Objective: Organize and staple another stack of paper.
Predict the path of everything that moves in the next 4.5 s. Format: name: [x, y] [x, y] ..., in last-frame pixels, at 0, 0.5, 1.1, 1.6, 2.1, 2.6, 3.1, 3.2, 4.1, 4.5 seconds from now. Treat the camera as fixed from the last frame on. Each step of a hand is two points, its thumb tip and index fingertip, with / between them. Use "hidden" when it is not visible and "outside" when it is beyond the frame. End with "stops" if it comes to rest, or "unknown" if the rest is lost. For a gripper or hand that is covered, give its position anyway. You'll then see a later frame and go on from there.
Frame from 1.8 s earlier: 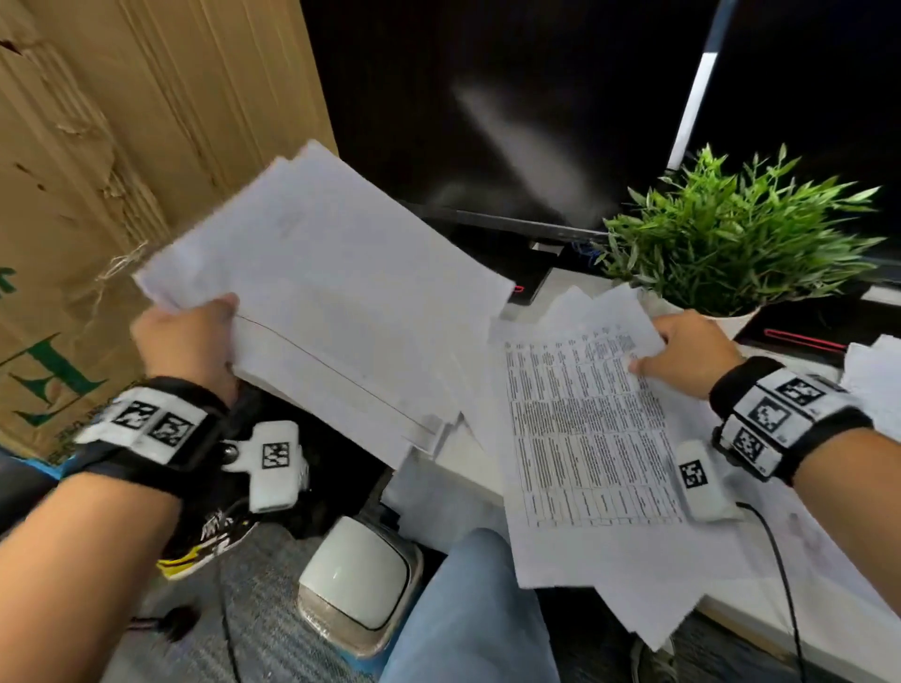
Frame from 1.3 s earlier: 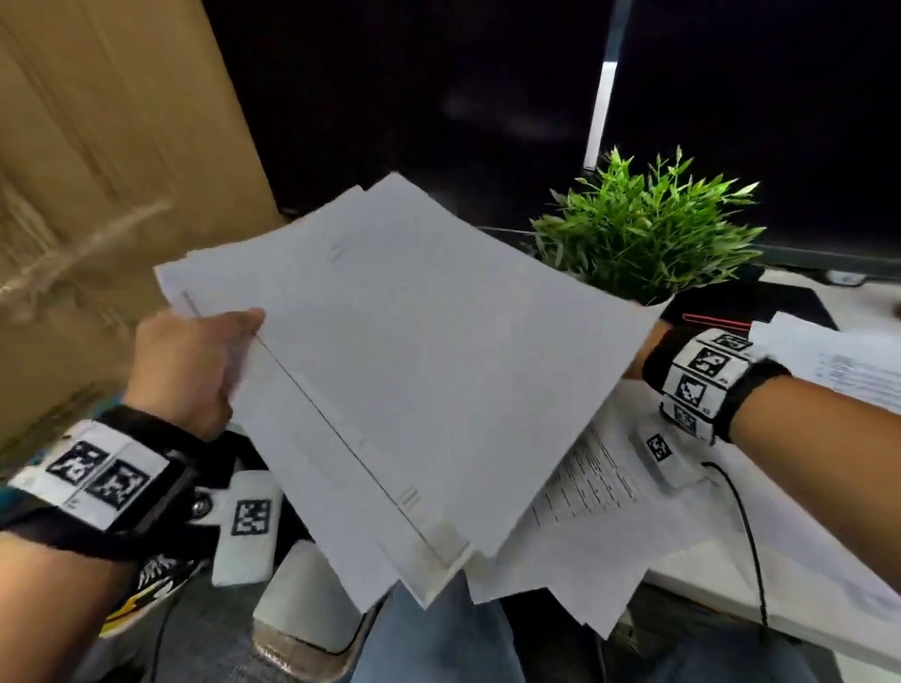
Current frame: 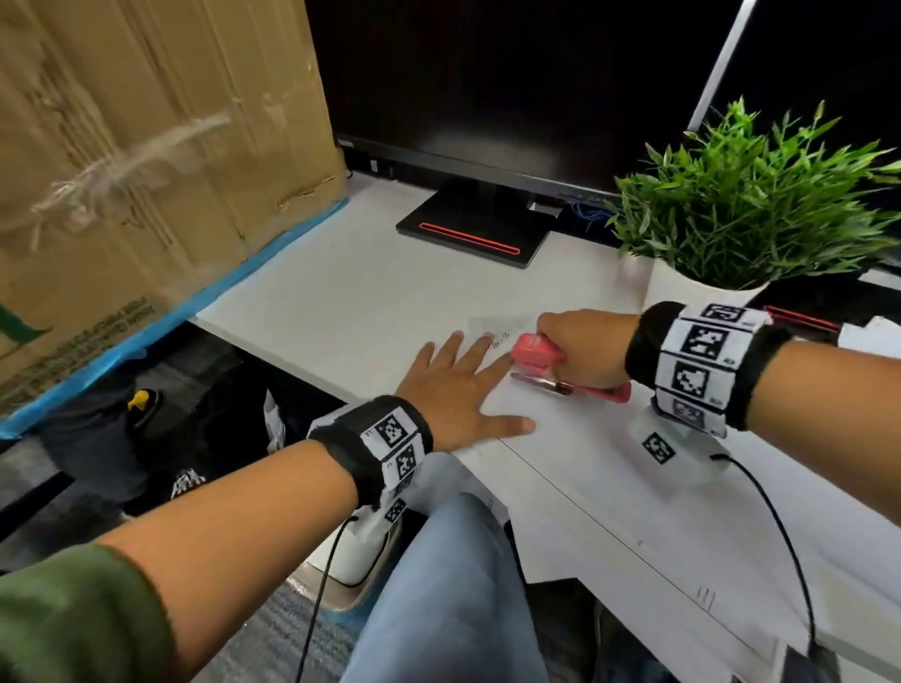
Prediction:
pink stapler: [563, 366] [557, 373] [547, 377] [502, 375] [554, 384] [555, 378] [539, 344] [538, 345] hidden hidden
left hand: [530, 425]/[513, 351] [533, 425]/[509, 348] [534, 425]/[517, 345] [534, 426]/[520, 357] [534, 426]/[514, 350] [521, 398]/[505, 345] [474, 338]/[490, 354] [475, 344]/[488, 354] unknown
right hand: [547, 373]/[547, 353] [533, 376]/[537, 349] [505, 380]/[533, 368] [494, 378]/[493, 347] [502, 381]/[526, 375] [499, 370]/[528, 369] [473, 344]/[503, 304] [474, 349]/[500, 303] unknown

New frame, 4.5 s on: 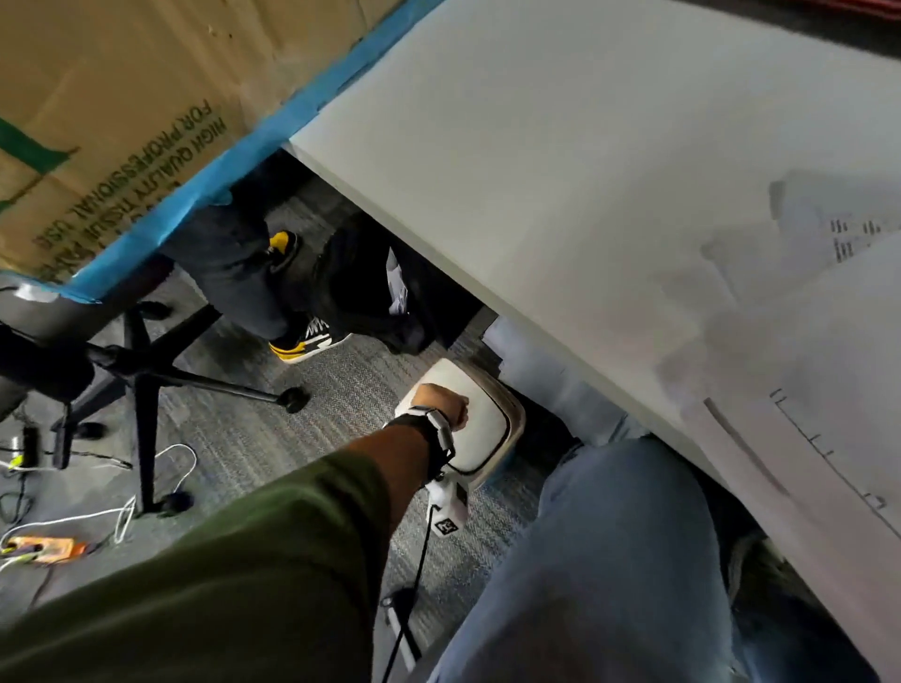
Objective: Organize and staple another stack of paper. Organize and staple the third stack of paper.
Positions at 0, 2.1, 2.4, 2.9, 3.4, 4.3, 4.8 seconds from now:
white paper stack with title page: [824, 408] [858, 430] [832, 406] [756, 398] [722, 382] outside outside

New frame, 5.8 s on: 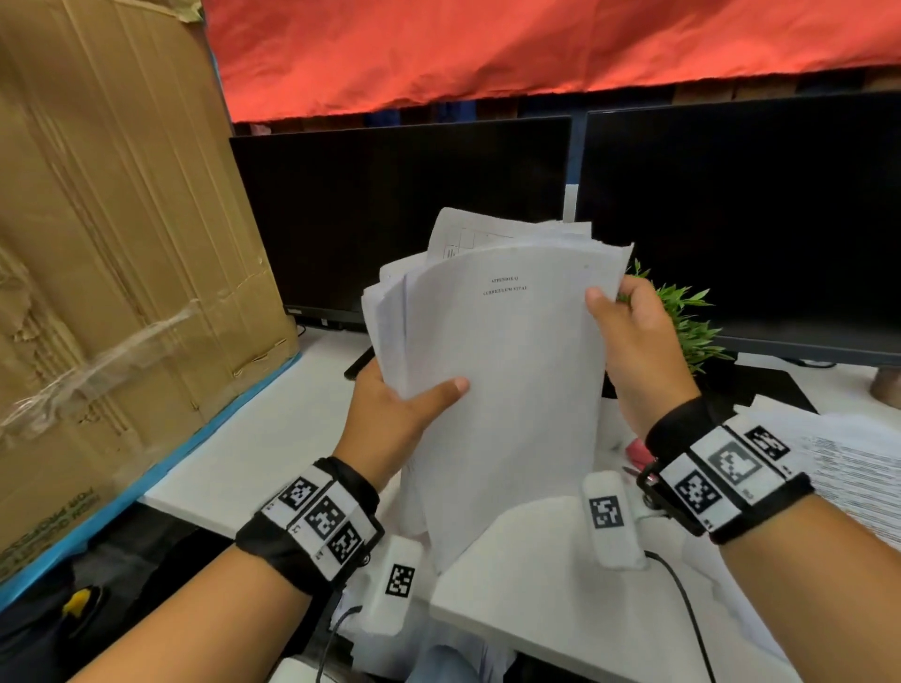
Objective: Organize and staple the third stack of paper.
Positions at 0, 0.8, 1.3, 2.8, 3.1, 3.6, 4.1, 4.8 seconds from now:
white paper stack with title page: [500, 387] [503, 378] [485, 416] [507, 432] [507, 420] [494, 352] [523, 396] [486, 519]
pink stapler: [641, 455] [641, 455] [641, 455] [641, 455] [641, 455] [641, 455] [641, 455] [664, 471]
left hand: [463, 379]/[434, 335] [455, 372]/[437, 341] [462, 391]/[460, 385] [410, 416]/[403, 405] [437, 369]/[449, 358] [420, 344]/[405, 311] [476, 410]/[462, 374] [424, 500]/[432, 489]
right hand: [592, 290]/[592, 284] [572, 270]/[617, 218] [512, 317]/[498, 307] [598, 362]/[661, 296] [513, 355]/[529, 340] [569, 343]/[559, 337] [597, 350]/[587, 335] [639, 445]/[654, 446]

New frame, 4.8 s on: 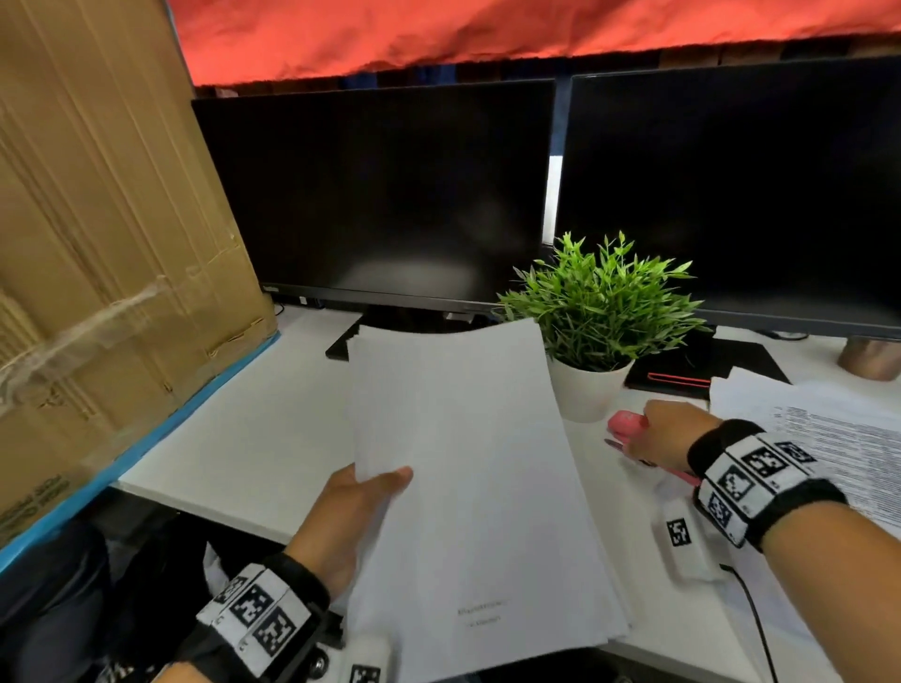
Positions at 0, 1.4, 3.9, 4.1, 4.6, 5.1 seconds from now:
white paper stack with title page: [472, 493] [532, 508] hidden [303, 409] stops
pink stapler: [645, 441] [547, 289] hidden outside outside outside
paper stack with printed tables: [831, 451] [831, 451] [831, 451] [831, 451] [831, 451] outside
left hand: [409, 475]/[417, 465] [449, 497]/[483, 502] unknown
right hand: [621, 417]/[635, 418] [562, 234]/[543, 238] unknown

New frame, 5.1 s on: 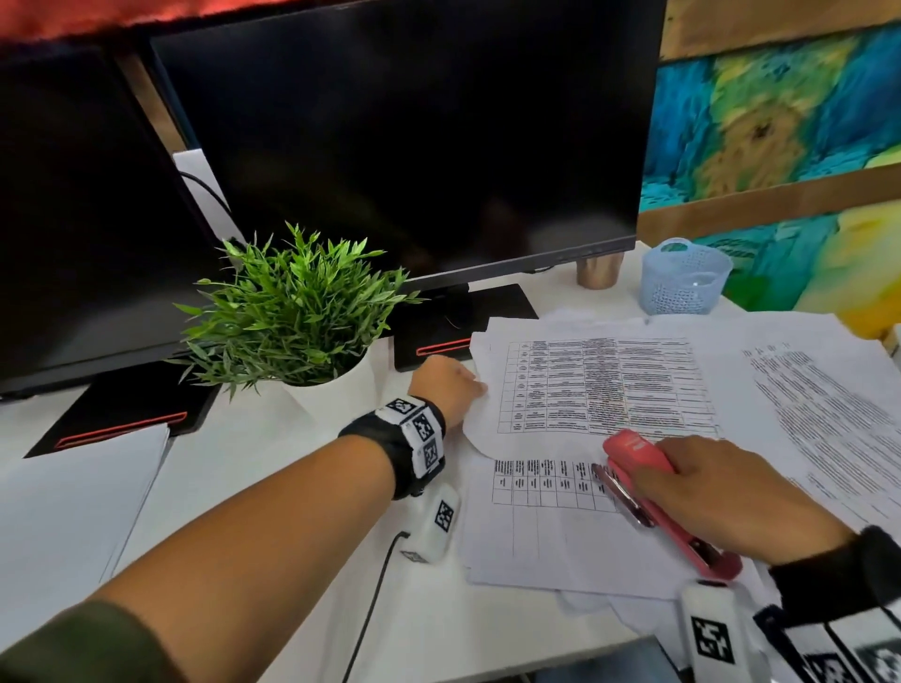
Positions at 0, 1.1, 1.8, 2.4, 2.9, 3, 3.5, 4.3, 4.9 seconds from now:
pink stapler: [664, 500] [660, 508] [502, 475] [288, 514] [258, 529] [255, 527] [246, 531] [239, 535] [232, 538]
paper stack with printed tables: [598, 444] [599, 438] [443, 605] [386, 638] stops
left hand: [482, 383]/[477, 391] [492, 360]/[483, 362] [285, 550]/[286, 554] [260, 591]/[234, 562] [261, 609]/[252, 514] [258, 611]/[251, 525] [257, 613]/[253, 496] [265, 610]/[259, 495] [265, 610]/[261, 503]
right hand: [626, 450]/[664, 496] [628, 467]/[654, 505] [495, 482]/[455, 459] [290, 522]/[281, 505] [245, 551]/[245, 521] [240, 550]/[243, 521] [228, 559]/[235, 526] [230, 572]/[239, 541] [214, 567]/[223, 524]

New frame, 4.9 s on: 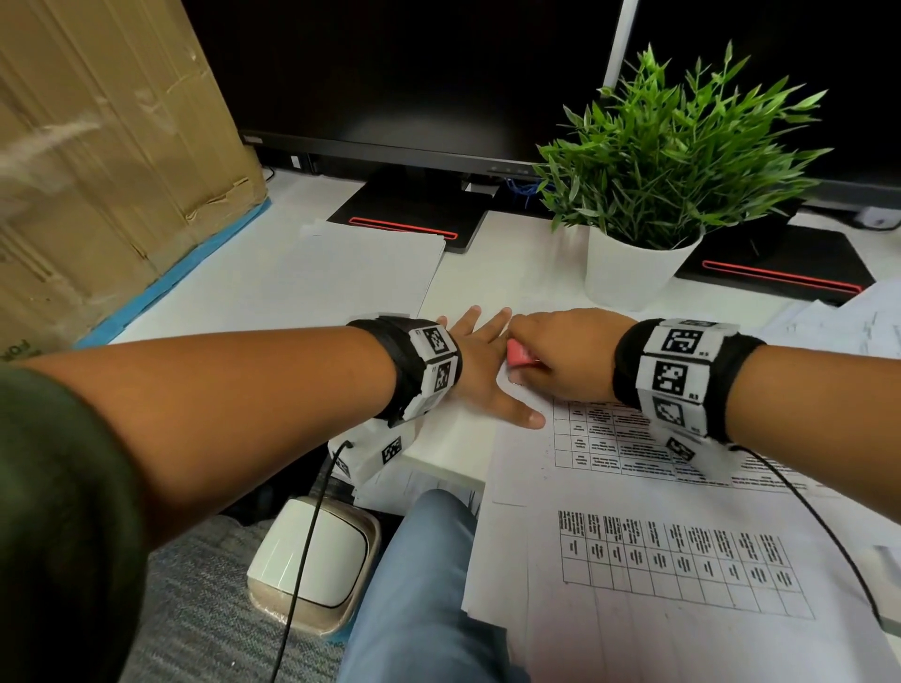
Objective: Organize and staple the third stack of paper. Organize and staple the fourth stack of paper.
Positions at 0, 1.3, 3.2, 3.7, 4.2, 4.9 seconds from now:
pink stapler: [524, 355] [579, 363] hidden hidden hidden [607, 364]
left hand: [542, 426]/[529, 339] [523, 359]/[512, 332] unknown
right hand: [509, 371]/[512, 340] [516, 348]/[545, 338] unknown

